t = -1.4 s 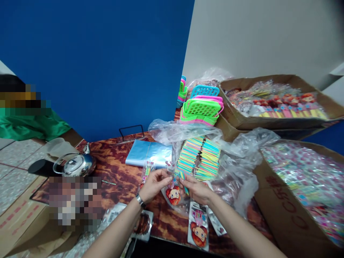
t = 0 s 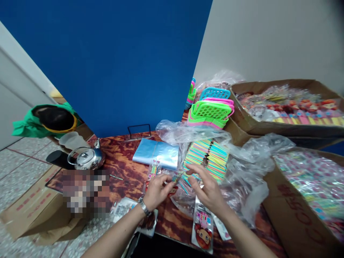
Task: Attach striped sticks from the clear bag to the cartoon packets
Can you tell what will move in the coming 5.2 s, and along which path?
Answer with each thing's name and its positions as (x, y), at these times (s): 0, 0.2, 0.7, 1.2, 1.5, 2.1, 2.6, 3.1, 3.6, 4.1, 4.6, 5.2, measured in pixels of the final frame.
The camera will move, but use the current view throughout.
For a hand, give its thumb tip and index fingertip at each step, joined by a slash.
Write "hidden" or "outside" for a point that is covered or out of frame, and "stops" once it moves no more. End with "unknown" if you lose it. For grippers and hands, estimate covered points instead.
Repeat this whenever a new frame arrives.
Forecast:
red-haired cartoon packet: (173, 183) (157, 179) (156, 174) (154, 173) stops
red-haired cartoon packet: (203, 226) (203, 226) (203, 226) (189, 197) (173, 194) (170, 194) (176, 197) (178, 190) (179, 189) (173, 197) (176, 190) (180, 185)
small bunch of striped sticks: (176, 179) (158, 172) (155, 166) stops
left hand: (173, 182)/(172, 183) (160, 177)/(159, 178) (154, 168)/(152, 161) (190, 193)/(192, 194) (176, 189)/(171, 192) (173, 188)/(169, 192) (182, 204)/(179, 205) (181, 205)/(182, 202) (185, 204)/(184, 202) (181, 188)/(177, 193) (177, 179)/(172, 183) (183, 177)/(178, 180)
right hand: (191, 178)/(186, 168) (202, 181)/(198, 177) (206, 194)/(206, 194) (198, 183)/(196, 185) (188, 179)/(184, 178) (184, 185)/(186, 183) (191, 179)/(187, 176) (188, 175)/(186, 172) (191, 170)/(189, 171) (190, 168)/(189, 169) (190, 170)/(190, 169) (186, 171)/(187, 175)

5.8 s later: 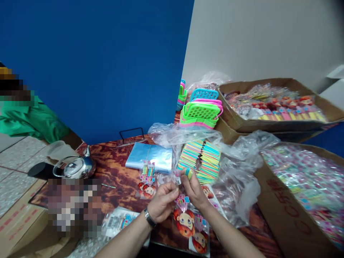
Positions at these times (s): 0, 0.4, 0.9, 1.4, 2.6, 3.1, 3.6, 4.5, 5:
red-haired cartoon packet: (183, 211) (175, 201) (176, 196) (173, 190) (144, 188) stops
red-haired cartoon packet: (199, 233) (199, 233) (199, 233) (199, 233) (186, 201) (174, 203) (174, 206) (175, 201) (174, 202)
small bunch of striped sticks: (188, 174) (194, 173) (191, 169) (176, 183) (148, 181) stops
left hand: (179, 191)/(177, 193) (177, 191)/(171, 193) (179, 188)/(176, 190) (176, 186)/(175, 185) (185, 197)/(186, 195) (180, 198)/(175, 200) (178, 199)/(174, 201) (175, 193)/(172, 197) (174, 194)/(171, 197)
right hand: (184, 175)/(181, 176) (192, 172)/(188, 175) (191, 166)/(182, 168) (194, 175)/(189, 165) (194, 189)/(191, 188) (187, 178)/(183, 175) (187, 167)/(184, 169) (185, 165)/(186, 170) (185, 163)/(185, 165)

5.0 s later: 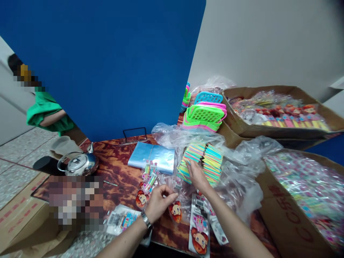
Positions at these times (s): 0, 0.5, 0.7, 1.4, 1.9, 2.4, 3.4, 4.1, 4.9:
red-haired cartoon packet: (175, 202) (183, 209) (182, 212) (174, 199) (173, 201) (174, 200) (175, 198) (171, 191) (174, 197)
small bunch of striped sticks: (188, 167) (188, 172) (187, 176) (196, 169) (182, 180) (181, 181) (187, 171) (175, 185) (177, 188)
left hand: (176, 194)/(172, 197) (180, 195)/(175, 196) (179, 196)/(175, 197) (175, 191)/(171, 194) (174, 193)/(170, 197) (173, 193)/(170, 196) (178, 191)/(176, 192) (170, 188)/(174, 188) (173, 187)/(175, 194)
right hand: (187, 164)/(187, 167) (185, 172)/(181, 172) (183, 177)/(179, 177) (198, 169)/(190, 169) (186, 179)/(177, 177) (185, 180)/(177, 178) (188, 170)/(180, 168) (185, 185)/(179, 180) (183, 181)/(182, 174)

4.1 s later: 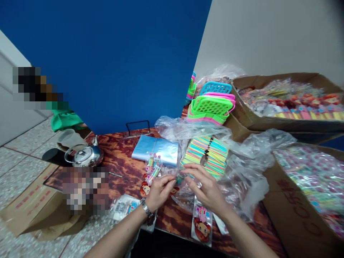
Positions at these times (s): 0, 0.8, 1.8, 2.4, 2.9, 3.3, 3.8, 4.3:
red-haired cartoon packet: (175, 183) (177, 190) (159, 177) (154, 178) stops
red-haired cartoon packet: (203, 221) (203, 221) hidden (179, 199) (179, 202) (181, 201) (179, 196) (180, 189)
small bunch of striped sticks: (179, 177) (180, 181) hidden (157, 174) stops
small bunch of striped sticks: hidden hidden hidden hidden hidden hidden (199, 146) (199, 155)
left hand: (174, 181)/(178, 181) (177, 180)/(179, 186) (169, 181)/(168, 169) (184, 193)/(179, 195) (183, 194)/(178, 197) (184, 195)/(180, 198) (181, 187)/(177, 191) (181, 182)/(177, 184)

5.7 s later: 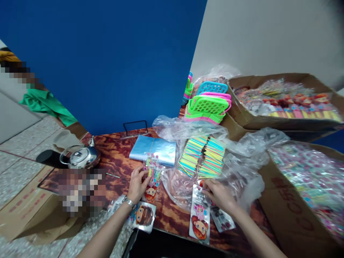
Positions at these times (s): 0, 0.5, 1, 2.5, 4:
red-haired cartoon packet: (200, 216) (200, 199) (179, 194) (177, 190) (174, 195)
small bunch of striped sticks: hidden hidden hidden (195, 154) (204, 163)
left hand: (149, 176)/(149, 172) (179, 187)/(179, 175) (185, 189)/(181, 192) (181, 183)/(177, 184) (180, 186)/(175, 185)
right hand: (204, 190)/(204, 189) (205, 179)/(202, 181) (193, 168)/(190, 170) (196, 154)/(192, 153) (204, 157)/(198, 160)

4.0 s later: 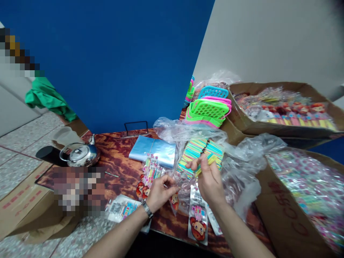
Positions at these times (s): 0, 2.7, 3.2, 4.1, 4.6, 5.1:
red-haired cartoon packet: (174, 196) (153, 192) (164, 209) (172, 197) (157, 186) (151, 184)
small bunch of striped sticks: (204, 165) (154, 182) (166, 202) (173, 189) (160, 183) (153, 175)
left hand: (179, 188)/(174, 186) (160, 189)/(157, 188) (170, 207)/(166, 205) (175, 194)/(166, 197) (163, 187)/(160, 189) (150, 178)/(146, 164)
right hand: (204, 159)/(198, 162) (216, 248)/(208, 243) (176, 199)/(173, 195) (183, 186)/(178, 181) (199, 182)/(193, 169) (201, 189)/(200, 184)

